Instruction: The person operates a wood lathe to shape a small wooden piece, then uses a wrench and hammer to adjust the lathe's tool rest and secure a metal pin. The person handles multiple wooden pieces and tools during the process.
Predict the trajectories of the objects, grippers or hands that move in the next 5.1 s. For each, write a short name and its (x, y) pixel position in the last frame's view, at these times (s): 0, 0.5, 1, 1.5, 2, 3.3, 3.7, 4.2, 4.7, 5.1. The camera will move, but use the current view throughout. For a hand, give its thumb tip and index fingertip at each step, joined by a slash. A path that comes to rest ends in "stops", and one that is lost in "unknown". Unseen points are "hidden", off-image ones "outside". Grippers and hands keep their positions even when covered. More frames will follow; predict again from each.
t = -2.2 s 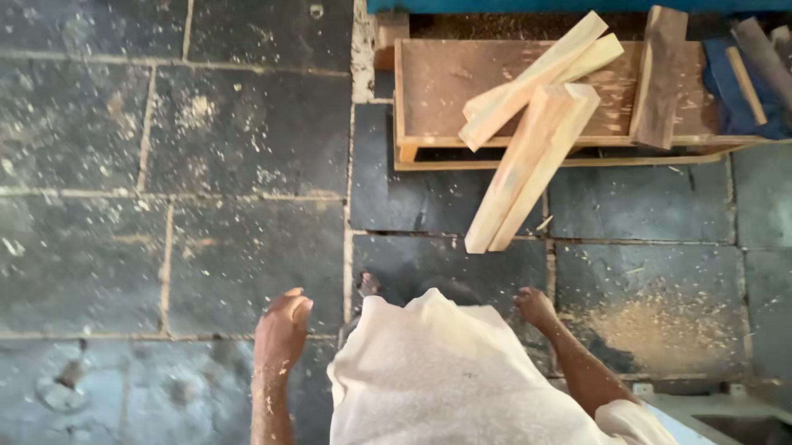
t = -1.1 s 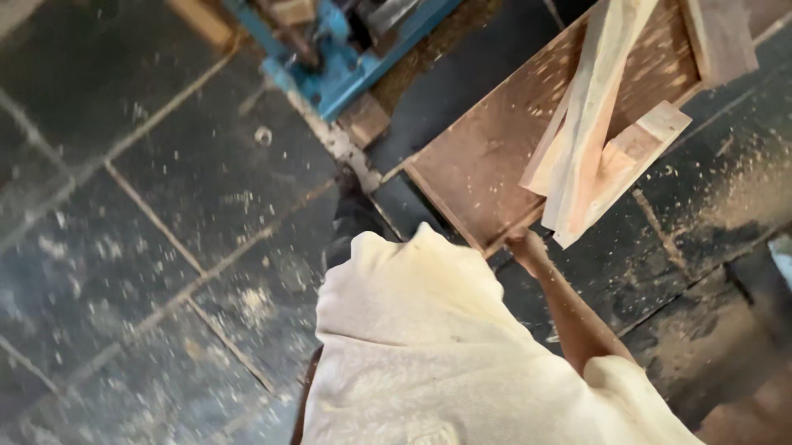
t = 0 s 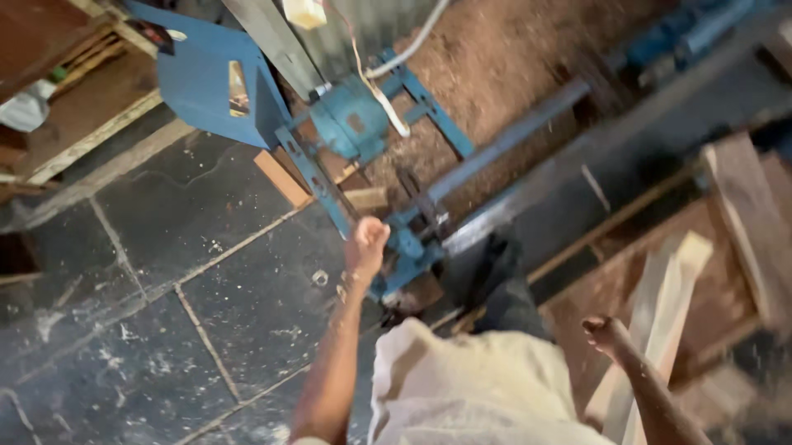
white switch box with cable: (304, 11) (289, 58) (318, 42) (310, 11) (376, 73) (410, 253) (426, 287) (428, 278) (413, 276) (403, 274)
left hand: (387, 227)/(380, 225) (270, 54)/(238, 42) (281, 20)/(288, 24) outside/(284, 7) (294, 11)/(277, 13) (421, 270)/(417, 277) (427, 291)/(428, 301) (430, 291)/(433, 299) (422, 292)/(426, 296) (411, 286)/(408, 288)
right hand: (576, 318)/(573, 319) (605, 229)/(605, 222) (439, 110)/(442, 69) (316, 28)/outside (383, 91)/(386, 53) (432, 265)/(413, 249) (431, 244)/(428, 239) (411, 173)/(415, 176) (371, 169)/(369, 163) (385, 169)/(386, 150)

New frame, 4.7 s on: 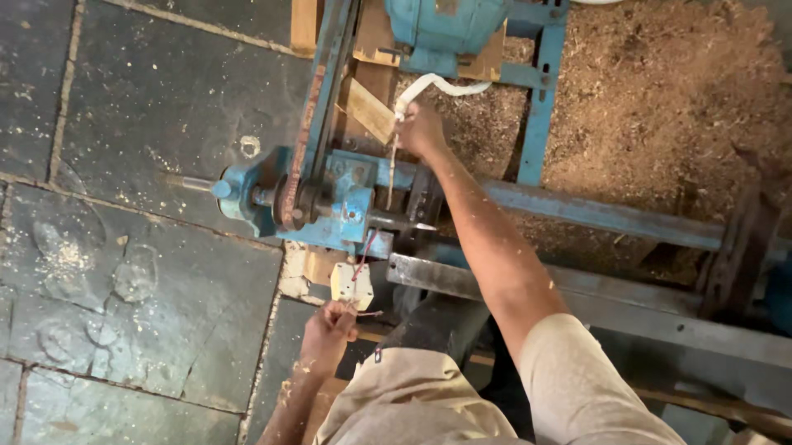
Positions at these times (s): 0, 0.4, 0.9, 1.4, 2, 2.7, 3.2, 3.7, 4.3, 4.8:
white switch box with cable: (351, 286) (346, 274) (369, 237) (363, 222) (360, 244) (355, 241) (353, 242) (340, 232) (331, 213) (331, 213)
left hand: (350, 314)/(350, 321) (340, 295)/(336, 293) (348, 252)/(345, 246) (355, 244)/(357, 241) (360, 260)/(360, 259) (353, 253)/(350, 244) (352, 256)/(349, 251) (345, 237)/(352, 235) (417, 247)/(399, 241) (512, 355)/(487, 333)
right hand: (394, 128)/(396, 119) (410, 142)/(427, 122) (561, 276)/(571, 263) (480, 324)/(487, 312) (356, 263)/(356, 253) (360, 256)/(363, 257) (365, 259)/(367, 251) (368, 311)/(376, 287) outside outside

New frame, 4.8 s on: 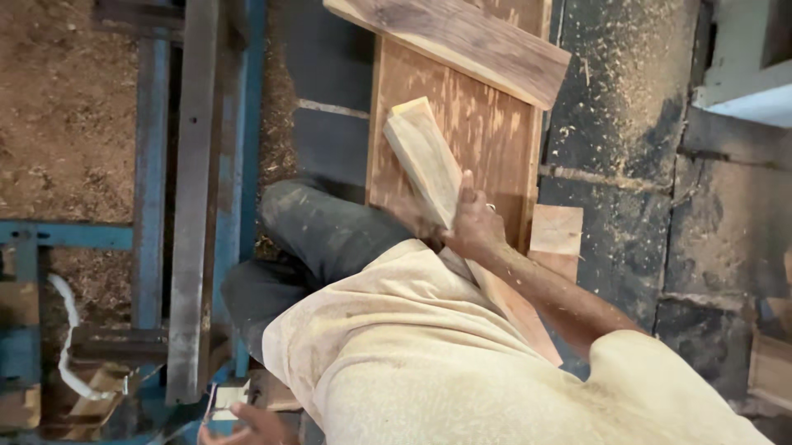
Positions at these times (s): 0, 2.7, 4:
wide dark brown plank: (452, 41) outside hidden
pale wood block with reddish streak: (455, 222) (437, 258) (495, 283)
left hand: (230, 399)/(207, 425) (173, 271)/(172, 296) (214, 296)/(211, 325)
right hand: (437, 233)/(475, 172) outside (503, 324)/(518, 264)

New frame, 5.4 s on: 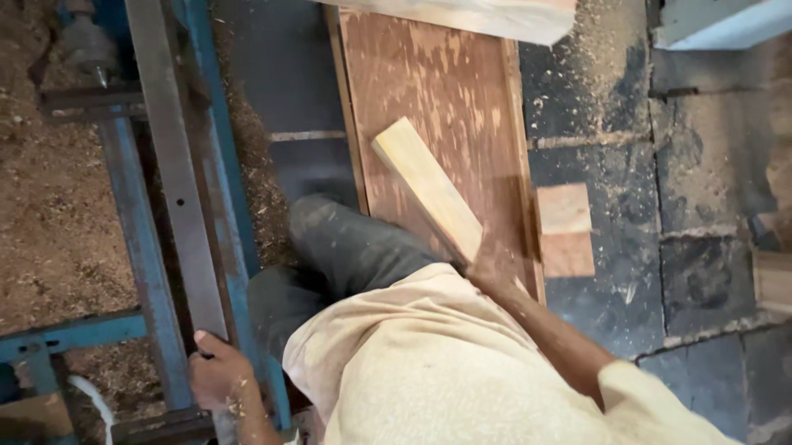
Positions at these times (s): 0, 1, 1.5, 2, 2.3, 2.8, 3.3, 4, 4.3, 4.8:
pale yellowish wood block: (448, 216) outside (438, 7) stops
pale square wood block: (563, 208) (563, 208) (563, 208) (556, 256) (537, 265) (568, 178) (587, 181) (577, 172) (545, 79) (515, 72)
pale pinkish square wood block: (567, 255) (567, 255) (549, 291) (536, 318) (524, 317) (544, 252) (559, 239) (579, 196) (579, 196) (510, 120)
left hand: (198, 333)/(205, 358) (204, 319)/(212, 343) unknown
right hand: (453, 263)/(487, 222) (514, 46)/outside (611, 209)/(637, 195) (545, 302)/(516, 285) (547, 293)/(520, 285) (545, 186)/(524, 183) (569, 224)/(563, 224) (570, 214)/(553, 197) (543, 161)/(527, 154) (522, 110)/(565, 95)

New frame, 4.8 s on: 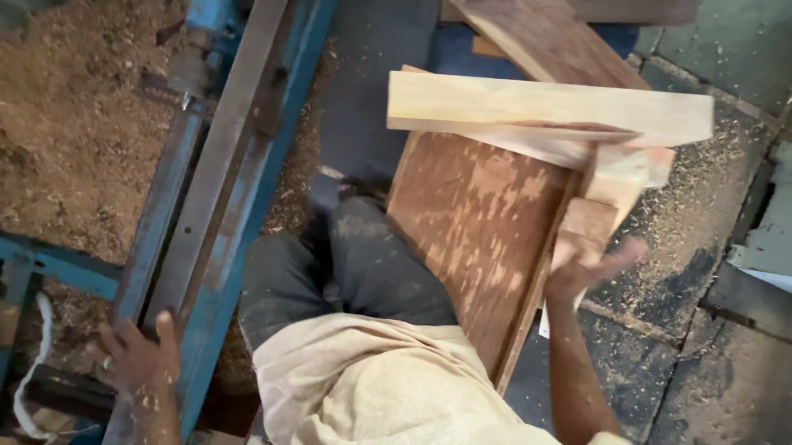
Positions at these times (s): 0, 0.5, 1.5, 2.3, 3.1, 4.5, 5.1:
wide dark brown plank: (551, 43) (551, 43) (531, 44) (447, 135) stops
pale pinkish square wood block: (577, 247) (579, 261) (585, 288) hidden hidden hidden hidden
narrow brown wood piece: (625, 10) (625, 10) (625, 10) (625, 10) (326, 144) (159, 301) (109, 331)
left hand: (166, 312)/(118, 317) (199, 383)/(169, 390) (207, 382)/(167, 396) (266, 423)/outside (256, 281)/(198, 263) (184, 305)/(138, 302) (161, 326)/(118, 328)
right hand: (593, 243)/(639, 249) (430, 239)/(423, 217) (544, 41)/(542, 42) (511, 61)/(513, 47) (285, 220)/(243, 211) (350, 208)/(342, 187) (342, 211)/(329, 194)

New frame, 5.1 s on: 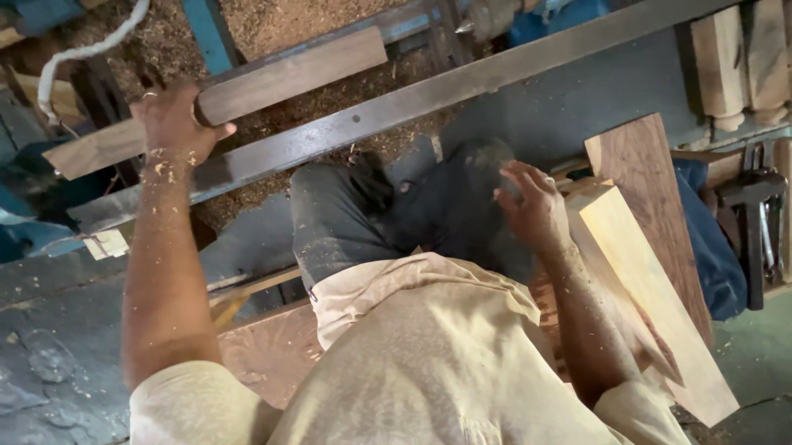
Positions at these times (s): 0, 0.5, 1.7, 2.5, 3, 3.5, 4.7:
narrow brown wood piece: (220, 101) (240, 94) (235, 97) (241, 102) (251, 122) (287, 139) (358, 124)
left hand: (236, 132)/(199, 98) (245, 131)/(211, 91) (241, 131)/(206, 91) (237, 136)/(200, 93) (252, 153)/(218, 109) (272, 168)/(244, 114) (272, 141)/(234, 93)
right hand: (498, 191)/(504, 170) (498, 197)/(504, 177) (507, 215)/(512, 194) (501, 215)/(503, 202) (497, 207)/(502, 197) (525, 240)/(532, 220) (783, 219)/(784, 226)

